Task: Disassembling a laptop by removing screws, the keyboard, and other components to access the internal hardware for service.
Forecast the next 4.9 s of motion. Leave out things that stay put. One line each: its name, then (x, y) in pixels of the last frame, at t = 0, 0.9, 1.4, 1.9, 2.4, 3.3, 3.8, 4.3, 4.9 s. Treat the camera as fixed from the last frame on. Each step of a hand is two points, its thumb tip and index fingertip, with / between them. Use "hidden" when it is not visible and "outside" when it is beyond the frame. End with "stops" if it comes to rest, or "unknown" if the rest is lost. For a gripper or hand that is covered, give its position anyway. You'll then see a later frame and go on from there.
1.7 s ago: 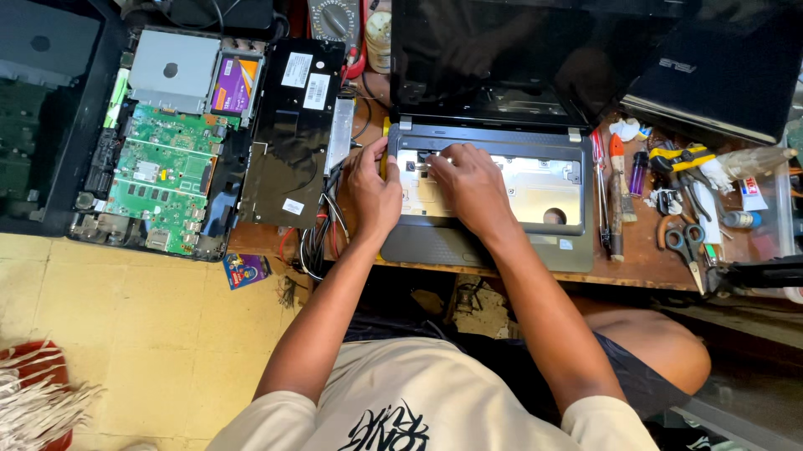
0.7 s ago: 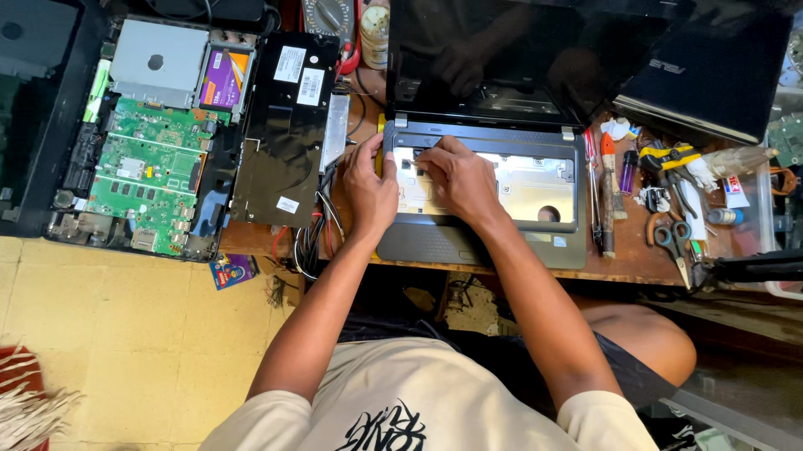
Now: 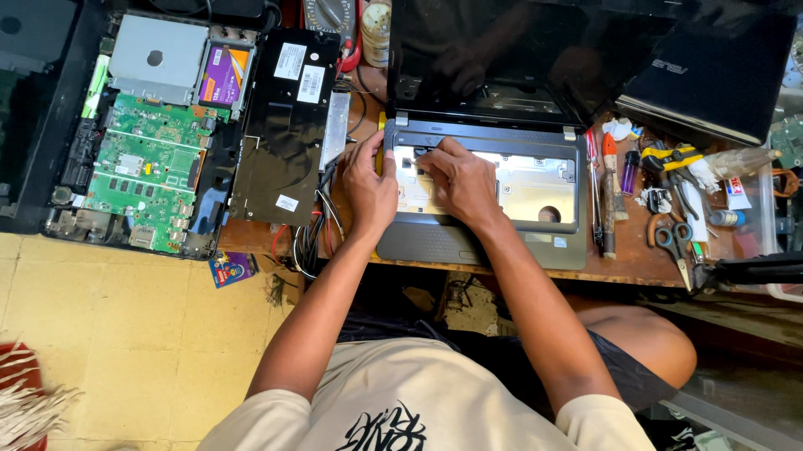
metal tweezers: hidden hidden hidden (574, 175) (578, 168) (577, 160) (590, 146) (628, 175) (622, 193)
left hand: (386, 155)/(382, 133) (387, 153)/(382, 132) (385, 154)/(380, 133) (387, 155)/(383, 133) (388, 157)/(385, 137) (435, 167)/(431, 133) (501, 190)/(481, 151) (498, 190)/(481, 154) (504, 196)/(501, 172)
right hand: (431, 161)/(421, 170) (434, 160)/(423, 165) (450, 158)/(448, 164) (554, 165)/(564, 164) (563, 163)/(570, 160) (567, 163)/(575, 157) (580, 160)/(581, 154) (611, 188)/(622, 169) (627, 220)/(635, 212)

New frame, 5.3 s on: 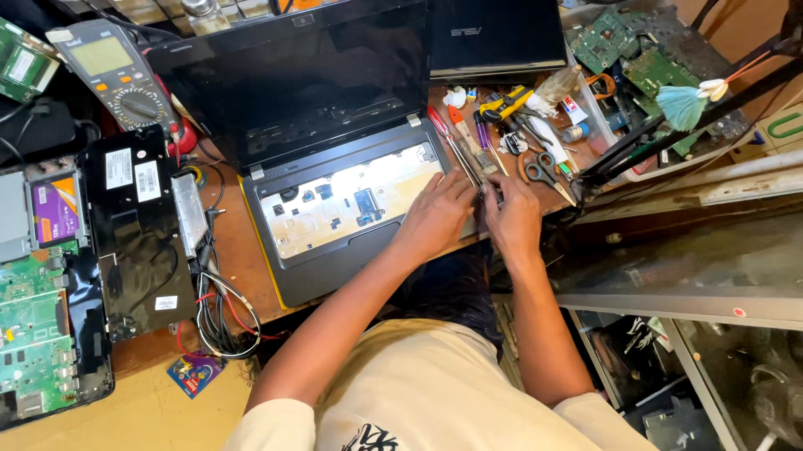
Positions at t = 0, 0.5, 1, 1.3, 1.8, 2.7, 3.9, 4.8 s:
red-handled screwdriver: (455, 150) (455, 150) (455, 150) (452, 151) (452, 150) (433, 147) (446, 189) (375, 177)
flat metal pry tool: hidden hidden hidden hidden (466, 152) (529, 142) hidden (480, 175)
worn brown brush: (488, 173) (481, 168) (493, 156) (502, 149) stops
left hand: (474, 210)/(477, 192) (475, 200)/(475, 189) (476, 204)/(479, 192) (473, 200)/(473, 188) (462, 193)/(478, 180) (461, 180)/(466, 183) (413, 215)/(422, 212) (354, 221)/(341, 190)
right hand: (483, 187)/(488, 176) (486, 187)/(486, 177) (505, 168)/(499, 162) (486, 182)/(487, 173) (475, 194)/(478, 187) (498, 177)/(495, 180) (519, 140)/(475, 171) (427, 123)/(401, 161)

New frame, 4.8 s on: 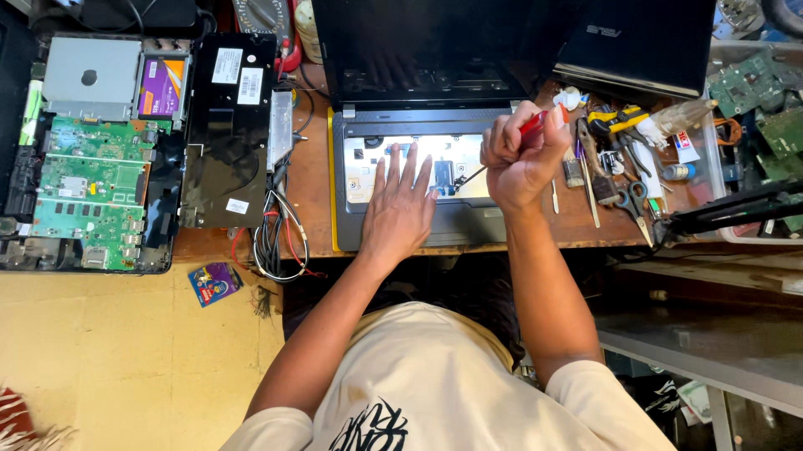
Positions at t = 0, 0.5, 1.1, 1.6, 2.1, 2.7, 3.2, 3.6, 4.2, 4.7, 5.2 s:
red-handled screwdriver: (502, 150) (487, 164) (481, 154) (482, 148) (492, 136) (498, 142) (495, 149) (562, 136) (541, 141) (540, 137) (607, 116)
left hand: (435, 192)/(431, 158) (472, 184)/(481, 143) (472, 176)/(473, 178) (473, 176)/(472, 174) (445, 150)/(458, 139) (446, 155)/(459, 147) (445, 156)/(460, 149) (464, 161)/(465, 159) (452, 151)/(454, 153) (461, 159)/(468, 164) (382, 145)/(386, 132)
right hand: (561, 113)/(514, 145) (529, 117)/(515, 153) (547, 116)/(494, 110) (468, 154)/(470, 135) (478, 147)/(469, 139) (482, 154)/(468, 151) (472, 157)/(464, 155) (521, 139)/(522, 137) (510, 140)/(514, 138) (493, 146)/(491, 142) (585, 138)/(568, 140)

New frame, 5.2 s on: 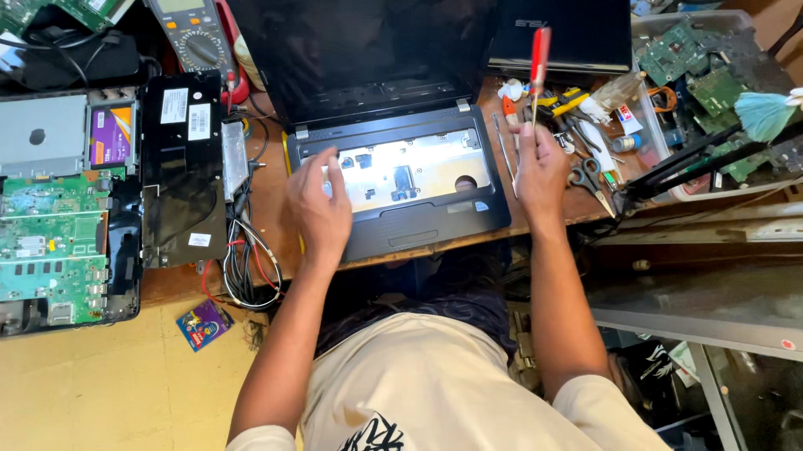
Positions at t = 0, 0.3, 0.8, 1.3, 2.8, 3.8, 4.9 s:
red-handled screwdriver: (534, 103) (503, 155) stops
left hand: (330, 161)/(334, 148) (331, 190)/(304, 167) (334, 190)/(305, 166) (330, 188)/(303, 166) (320, 187)/(286, 169) (501, 256)/(515, 202) (511, 249)/(513, 206)
right hand: (525, 126)/(511, 130) (507, 172)/(503, 167) (509, 176)/(506, 162) (507, 177)/(514, 165) (483, 172)/(493, 147) (507, 231)/(517, 207) (509, 230)/(516, 214)

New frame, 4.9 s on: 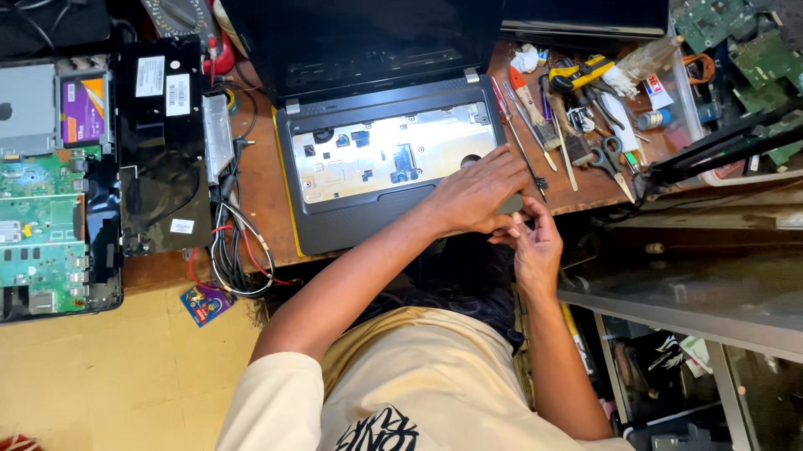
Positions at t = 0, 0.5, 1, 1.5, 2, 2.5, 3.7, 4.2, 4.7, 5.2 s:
left hand: (517, 238)/(521, 191) (516, 242)/(523, 194) (512, 232)/(524, 199) (511, 225)/(527, 199) (514, 224)/(528, 201) (513, 227)/(526, 206) (388, 243)/(295, 203) (379, 240)/(286, 206) (384, 241)/(292, 205) (375, 244)/(282, 223)
right hand: (517, 216)/(525, 198) (516, 216)/(522, 198) (523, 213)/(519, 201) (519, 216)/(518, 201) (520, 216)/(518, 201) (519, 216)/(519, 207) (510, 219)/(518, 202) (465, 228)/(528, 199) (454, 226)/(523, 199) (456, 228)/(527, 206)

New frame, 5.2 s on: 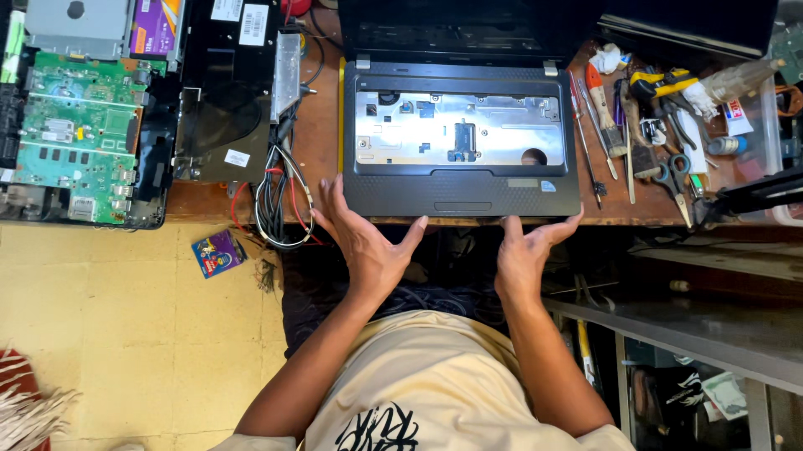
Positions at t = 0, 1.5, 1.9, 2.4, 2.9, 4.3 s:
left hand: (423, 219)/(338, 177) (394, 216)/(342, 183) (392, 215)/(344, 187) (379, 217)/(336, 190) (370, 210)/(334, 184) (361, 209)/(334, 182)
right hand: (502, 221)/(579, 211) (505, 220)/(591, 193) (515, 209)/(543, 202) (516, 212)/(521, 202) (523, 206)/(527, 191) (522, 203)/(530, 192)

